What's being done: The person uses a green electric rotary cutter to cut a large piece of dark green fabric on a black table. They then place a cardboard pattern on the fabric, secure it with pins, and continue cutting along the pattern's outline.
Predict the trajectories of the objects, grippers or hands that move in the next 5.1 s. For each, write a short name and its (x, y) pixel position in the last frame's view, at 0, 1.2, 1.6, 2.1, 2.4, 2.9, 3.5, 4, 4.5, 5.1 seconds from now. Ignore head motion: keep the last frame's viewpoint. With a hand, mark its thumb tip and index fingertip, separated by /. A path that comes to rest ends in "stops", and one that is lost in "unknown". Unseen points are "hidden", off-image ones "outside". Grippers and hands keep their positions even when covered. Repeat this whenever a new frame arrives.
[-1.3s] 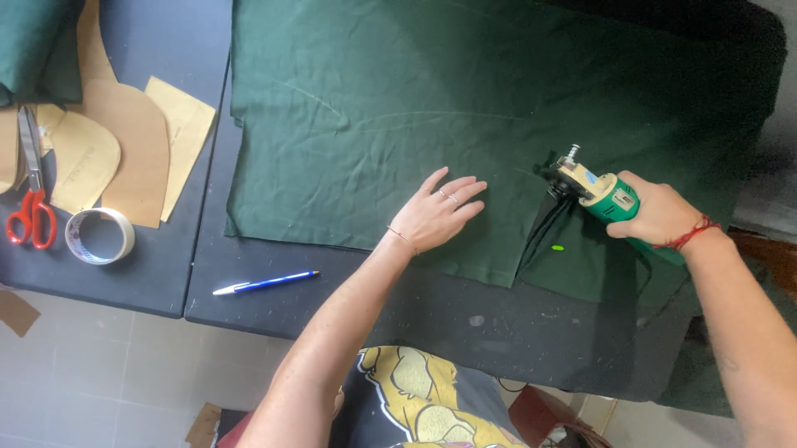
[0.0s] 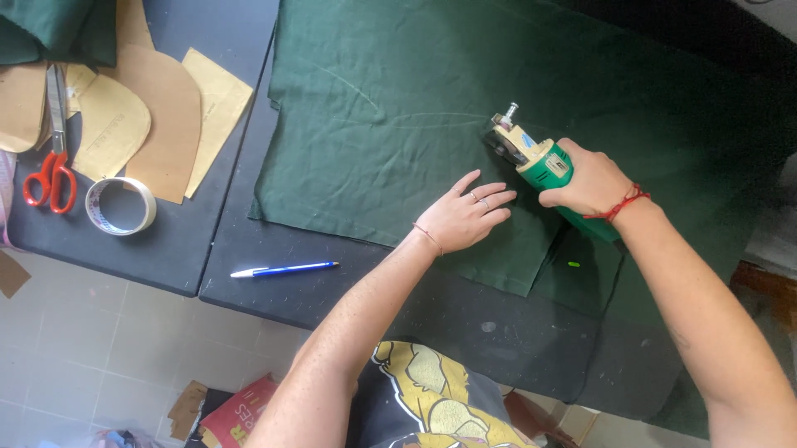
green electric rotary cutter: (536, 159) (497, 113) (464, 113) (416, 110) (393, 109) (355, 103) (311, 97) (408, 158) (586, 337) (576, 300)
left hand: (492, 221)/(505, 214) (435, 192)/(450, 178) (437, 192)/(449, 178) (441, 187)/(452, 174) (444, 186)/(453, 171) (448, 193)/(462, 171) (448, 195)/(460, 176) (441, 192)/(447, 193) (475, 323)/(504, 304) (492, 326)/(514, 303)
right hand: (535, 203)/(552, 159) (529, 145)/(513, 100) (495, 144)/(481, 98) (444, 143)/(435, 97) (419, 143)/(413, 96) (377, 139)/(375, 92) (335, 136)/(333, 87) (413, 212)/(411, 144) (597, 378)/(597, 333) (592, 340)/(589, 296)

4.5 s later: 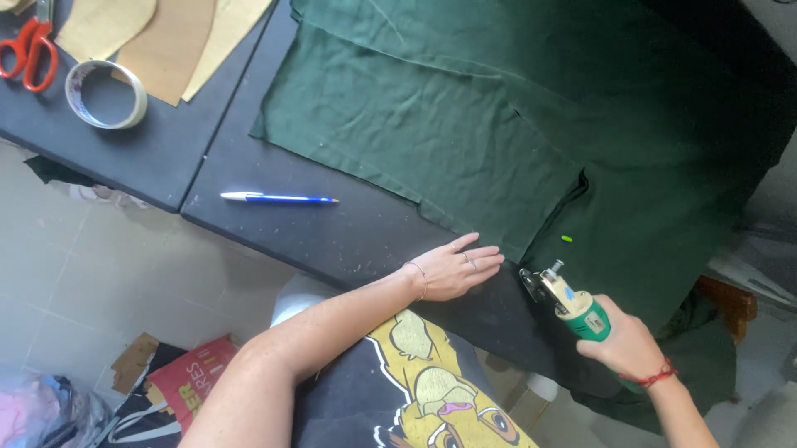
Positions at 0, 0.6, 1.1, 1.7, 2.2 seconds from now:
green electric rotary cutter: (573, 306) (568, 271) (555, 256) (527, 237) (498, 222)
left hand: (467, 283)/(499, 266) (484, 287)/(509, 266) (486, 288)/(510, 269) (486, 280)/(511, 270) (487, 280)/(507, 273)
right hand: (579, 344)/(583, 304) (579, 309)/(580, 268) (573, 294)/(567, 249) (535, 276)/(541, 232) (505, 262)/(513, 217)

